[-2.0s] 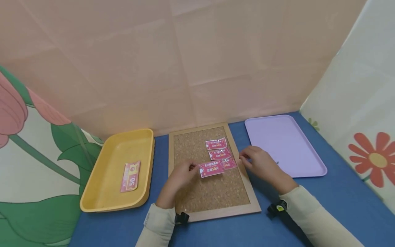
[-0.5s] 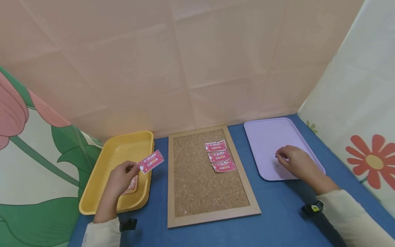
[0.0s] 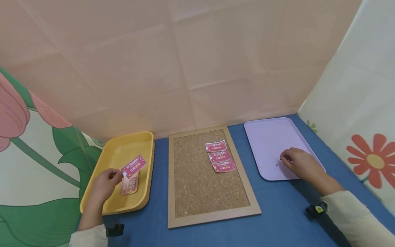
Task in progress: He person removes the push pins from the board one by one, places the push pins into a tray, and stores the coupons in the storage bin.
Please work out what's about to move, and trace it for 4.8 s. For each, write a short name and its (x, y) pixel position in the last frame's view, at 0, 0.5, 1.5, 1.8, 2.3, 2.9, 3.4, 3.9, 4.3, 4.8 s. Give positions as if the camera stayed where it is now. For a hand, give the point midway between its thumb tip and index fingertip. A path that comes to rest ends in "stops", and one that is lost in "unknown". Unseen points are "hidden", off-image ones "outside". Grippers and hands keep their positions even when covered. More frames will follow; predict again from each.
pink coupon: (133, 166) (130, 171) (132, 187) stops
left hand: (128, 173) (124, 178) (130, 173) (145, 166) (174, 166) (204, 165) (214, 165) (220, 167) stops
right hand: (288, 159) (290, 162) (288, 161) (284, 159) (268, 153) (249, 155) (239, 156) (234, 155) (233, 155) (233, 159)

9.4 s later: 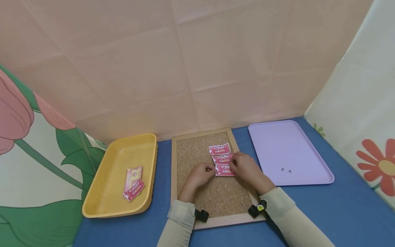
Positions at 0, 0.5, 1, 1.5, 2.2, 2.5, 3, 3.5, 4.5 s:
pink coupon: (225, 170) (225, 170) (226, 171) (227, 170) (227, 170) (223, 171) (187, 166) (147, 164) (128, 178)
small metal push pin: (230, 162) (230, 162) (231, 161) (233, 161) (234, 161) (240, 159) (266, 156) (282, 160) (290, 166)
left hand: (224, 171) (224, 171) (224, 171) (224, 171) (223, 172) (218, 172) (182, 168) (143, 170) (122, 185)
right hand: (239, 164) (238, 164) (239, 163) (240, 162) (241, 162) (248, 160) (274, 157) (289, 161) (297, 166)

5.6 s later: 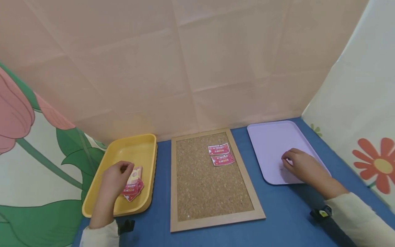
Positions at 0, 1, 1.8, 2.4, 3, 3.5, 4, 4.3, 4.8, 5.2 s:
left hand: (140, 165) (215, 151) (217, 153) (218, 154) (218, 157) (219, 159) stops
right hand: (290, 161) (242, 150) (233, 148) (233, 152) (231, 154) stops

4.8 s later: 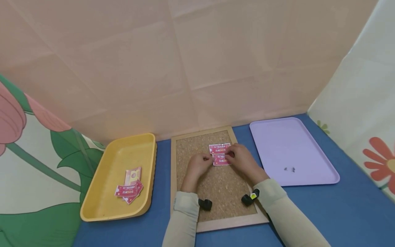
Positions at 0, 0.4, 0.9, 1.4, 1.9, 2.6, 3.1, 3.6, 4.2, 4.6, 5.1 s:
pink coupon: (222, 159) (222, 159) (222, 159) (222, 159) (222, 159) (222, 159) (222, 159) (222, 159) (222, 160) (205, 157) (162, 152)
small metal push pin: (226, 154) (227, 154) (227, 154) (226, 154) (226, 154) (226, 154) (227, 153) (227, 153) (231, 150) (248, 145) (278, 150)
left hand: (221, 161) (221, 161) (221, 161) (221, 161) (221, 160) (220, 161) (220, 161) (220, 160) (217, 159) (201, 157) (158, 155)
right hand: (233, 156) (233, 156) (233, 156) (234, 156) (234, 155) (235, 155) (235, 155) (235, 154) (240, 151) (257, 146) (286, 151)

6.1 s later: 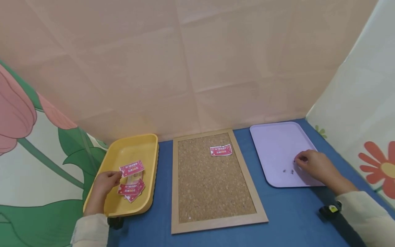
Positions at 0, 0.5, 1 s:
pink coupon: (131, 169) (131, 177) (131, 181)

